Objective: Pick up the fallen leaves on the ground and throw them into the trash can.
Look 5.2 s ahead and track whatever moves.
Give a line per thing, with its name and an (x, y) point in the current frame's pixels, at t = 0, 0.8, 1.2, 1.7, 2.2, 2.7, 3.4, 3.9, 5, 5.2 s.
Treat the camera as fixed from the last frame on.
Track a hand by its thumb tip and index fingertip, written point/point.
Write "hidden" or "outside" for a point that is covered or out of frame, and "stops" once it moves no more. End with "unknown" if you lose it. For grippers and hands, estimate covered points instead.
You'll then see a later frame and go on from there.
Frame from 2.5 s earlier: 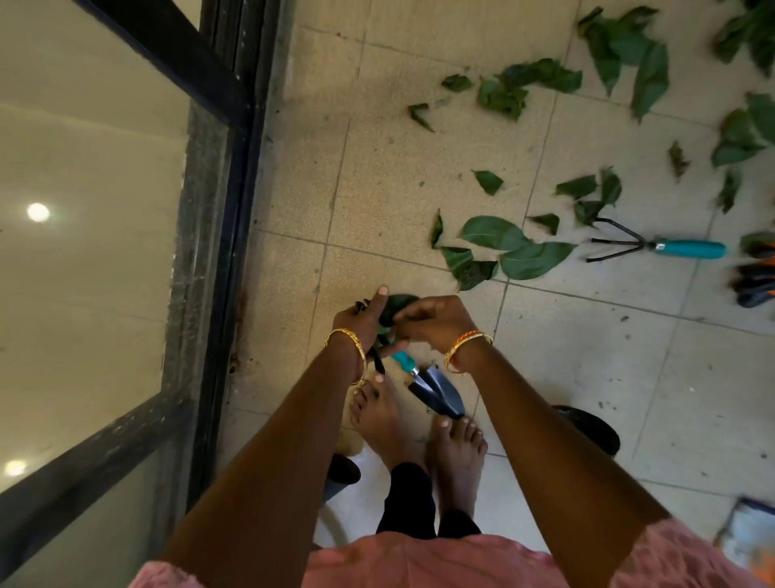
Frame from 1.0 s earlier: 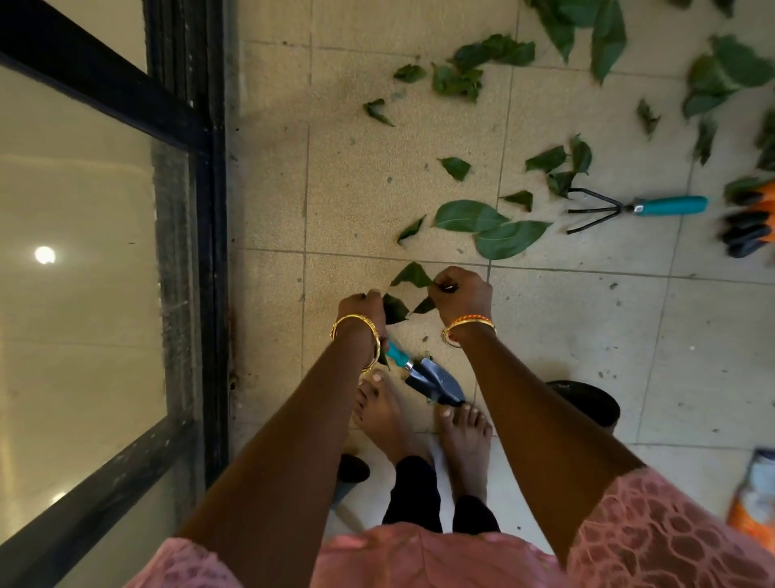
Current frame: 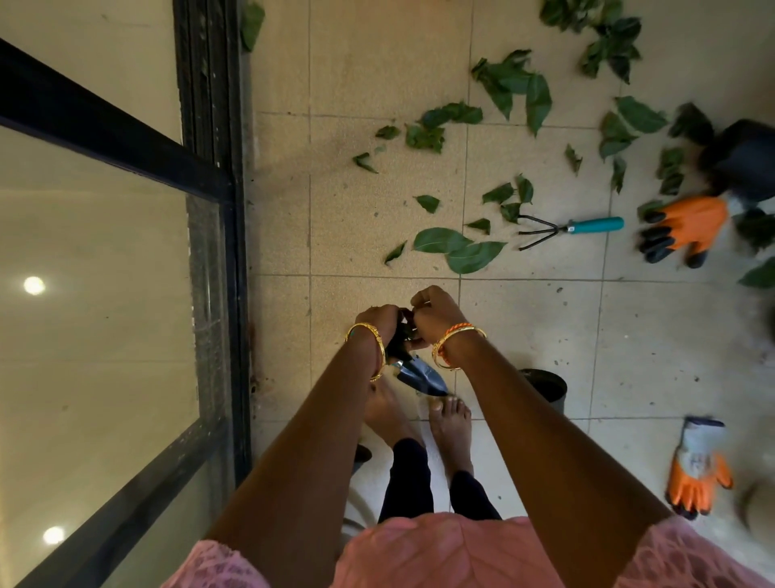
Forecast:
bunch of green leaves: (401, 333) (376, 299) (370, 297) (391, 280) (409, 278) (432, 275) (449, 261) (431, 257) (447, 253) (461, 236)
small folded leaf: (498, 193) (498, 193) (498, 193) (498, 193) (498, 193) (498, 193) (498, 193) (498, 193) (477, 182) hidden
left hand: (401, 311)/(408, 321) (373, 256)/(367, 291) (368, 266)/(366, 290) (390, 245)/(388, 267) (412, 244)/(409, 264) (437, 245)/(438, 252) (435, 238)/(433, 250) (429, 232)/(430, 243) (455, 212)/(453, 226) (466, 202)/(465, 215)
right hand: (420, 316)/(413, 302) (408, 271)/(388, 260) (413, 252)/(402, 238) (436, 225)/(426, 216) (487, 233)/(482, 230) (484, 230)/(477, 220) (461, 250)/(450, 246) (519, 193)/(527, 177) (485, 190)/(486, 179) (471, 217)/(476, 204)

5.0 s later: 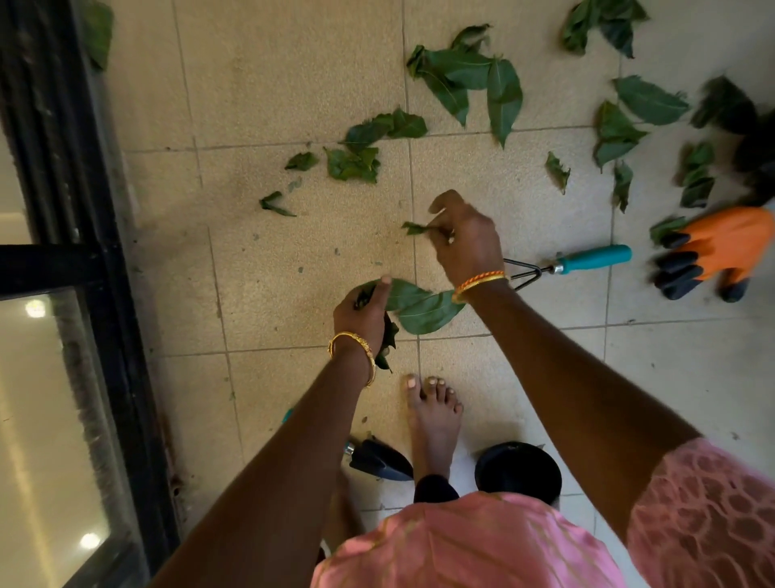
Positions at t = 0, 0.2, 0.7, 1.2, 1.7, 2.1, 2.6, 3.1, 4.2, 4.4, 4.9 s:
bunch of green leaves: (383, 330) (394, 315) (374, 330) (373, 336) (324, 380) (321, 390) (308, 399) (338, 402) (298, 315) (235, 293) (208, 255)
small crumpled leaf: (476, 250) (476, 250) (470, 243) (418, 290) hidden hidden hidden hidden hidden hidden hidden
pair of large green leaves: (418, 307) (418, 307) (418, 307) (418, 307) (396, 300) (396, 304) (381, 318) (375, 350) hidden hidden hidden
small green leaf: (302, 161) (302, 161) (302, 161) (302, 161) (302, 161) (302, 161) (302, 161) (302, 161) (302, 161) (302, 161) (289, 208)
left hand: (390, 274)/(391, 290) (401, 264)/(399, 283) (383, 299)/(388, 305) (382, 298)/(384, 311) (338, 342)/(327, 363) (339, 351)/(324, 377) (324, 361)/(307, 386) (348, 347)/(325, 344) (258, 260)/(282, 292) (231, 261)/(228, 281) (214, 215)/(195, 241)
right hand: (430, 238)/(430, 223) (405, 288)/(410, 272) (483, 246)/(466, 225) (413, 304)/(410, 293) (403, 318)/(428, 301) (427, 331)/(428, 315) (409, 321)/(404, 317) (381, 364)/(374, 339) (287, 226)/(290, 227) (268, 213)/(283, 186) (290, 231)/(278, 218)

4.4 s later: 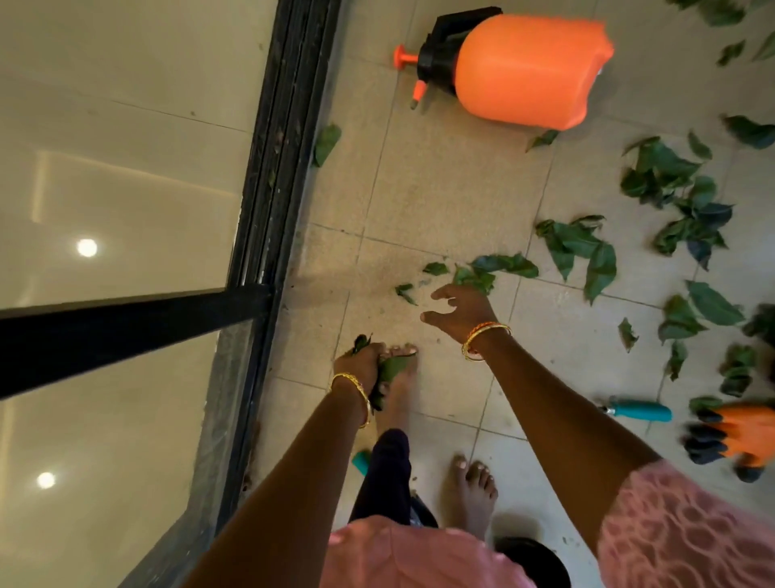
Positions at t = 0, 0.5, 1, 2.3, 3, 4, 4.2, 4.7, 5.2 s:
bunch of green leaves: (384, 370) (360, 326) (398, 326) (442, 310) (430, 317) (453, 295) (470, 300) (507, 286) (504, 257)
small green leaf: (435, 268) (410, 294) hidden hidden hidden hidden hidden hidden hidden
crumpled light green leaf: (473, 279) (473, 279) (473, 279) (459, 287) hidden hidden hidden hidden hidden
left hand: (386, 344)/(382, 360) (370, 297)/(356, 315) (421, 279)/(412, 305) (457, 273)/(444, 301) (436, 299)/(436, 314) (441, 278)/(443, 283) (464, 274)/(467, 284) (520, 253)/(500, 269) (514, 234)/(518, 244)
right hand: (419, 316)/(430, 295) (407, 313)/(403, 301) (410, 297)/(420, 273) (452, 291)/(468, 287) (507, 288)/(512, 263) (471, 298)/(467, 294) (486, 305)/(489, 291) (525, 276)/(529, 250) (554, 236)/(593, 218)

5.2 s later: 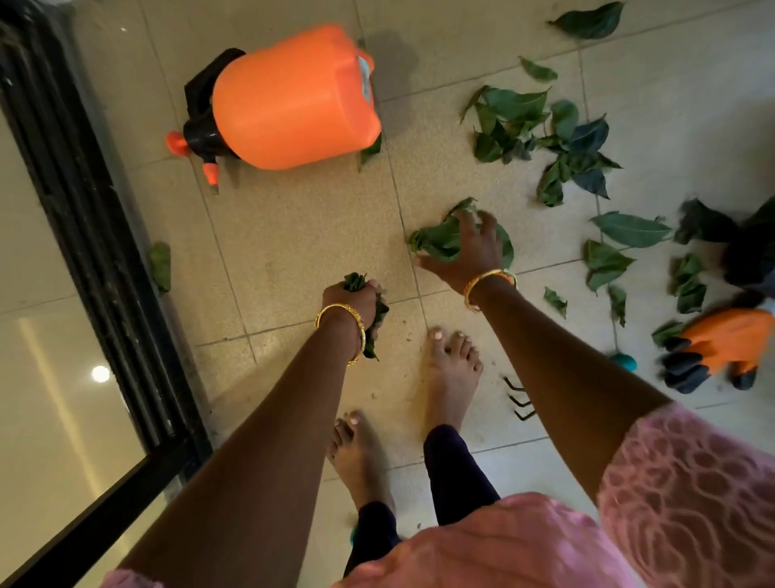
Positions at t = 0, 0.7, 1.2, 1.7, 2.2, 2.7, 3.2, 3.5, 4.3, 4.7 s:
bunch of green leaves: (372, 313) (375, 302) (370, 311) (339, 318) (414, 315) (554, 266) (503, 246) (528, 239) (583, 265) (592, 280)
cluster of long green leaves: (458, 238) (403, 251) (402, 272) (411, 278) hidden hidden hidden hidden hidden hidden
narrow curled leaf: (618, 304) (618, 304) (618, 304) (618, 304) (618, 304) (618, 304) (618, 304) (618, 304) (619, 268) hidden
left hand: (372, 282)/(379, 293) (380, 261)/(380, 280) (366, 279)/(372, 297) (347, 293)/(351, 307) (448, 279)/(434, 307) (571, 256)/(537, 263) (536, 233)/(505, 240) (549, 237)/(543, 243) (642, 272)/(602, 260) (629, 269)/(613, 271)
right hand: (420, 257)/(457, 212) (413, 239)/(403, 233) (400, 278)/(403, 242) (420, 279)/(411, 264) (439, 304)/(440, 294) (580, 277)/(583, 266) (565, 294)/(574, 298) (583, 306)/(578, 301) (617, 273)/(639, 278) (642, 287)/(632, 278)

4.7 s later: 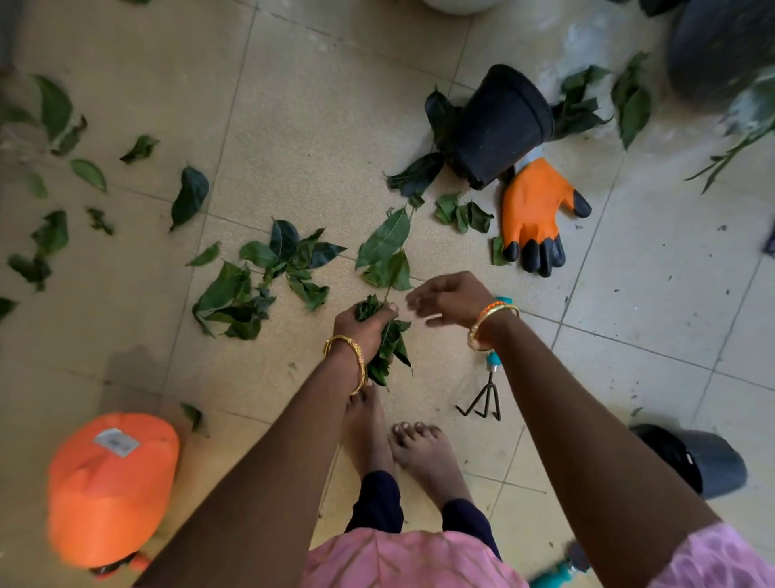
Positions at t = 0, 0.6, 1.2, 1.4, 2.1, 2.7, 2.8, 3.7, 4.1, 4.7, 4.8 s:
bunch of green leaves: (386, 342) (369, 323) (376, 336) (363, 339) (331, 335) (331, 354) (334, 359) (321, 388) (326, 382) (379, 428) (397, 449)
crumpled dark green leaves: (463, 213) (450, 242) (391, 317) hidden hidden hidden hidden hidden hidden hidden hidden
two broad green leaves: (386, 253) (386, 253) (386, 253) (386, 253) (386, 253) (383, 279) (378, 269) (335, 374) (344, 371) hidden hidden
left hand: (396, 303)/(392, 316) (377, 292)/(368, 298) (373, 305)/(391, 310) (358, 301)/(384, 312) (344, 311)/(336, 320) (341, 327)/(336, 336) (345, 323)/(337, 336) (331, 356)/(322, 371) (338, 359)/(329, 364) (399, 376)/(382, 394) (417, 399)/(399, 412)
right hand: (420, 298)/(411, 296) (455, 238)/(451, 231) (383, 299)/(391, 292) (371, 311)/(370, 307) (386, 286)/(357, 234) (386, 278)/(380, 265) (381, 293)/(380, 266) (404, 350)/(388, 312) (406, 329)/(409, 297) (407, 374)/(387, 372) (423, 389)/(394, 383)

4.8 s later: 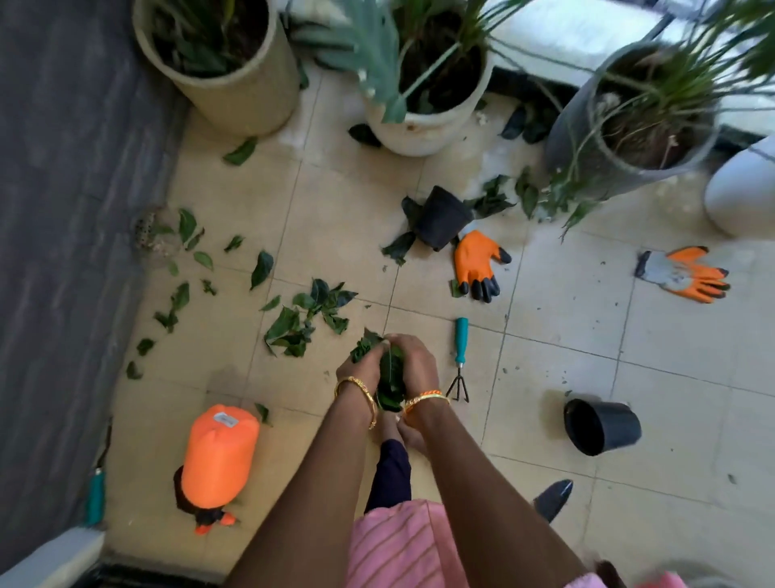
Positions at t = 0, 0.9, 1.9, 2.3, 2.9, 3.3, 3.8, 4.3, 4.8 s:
bunch of green leaves: (386, 369) outside hidden hidden hidden hidden outside outside outside
left hand: (393, 347)/(388, 358) outside unknown
right hand: (394, 339)/(383, 340) outside unknown

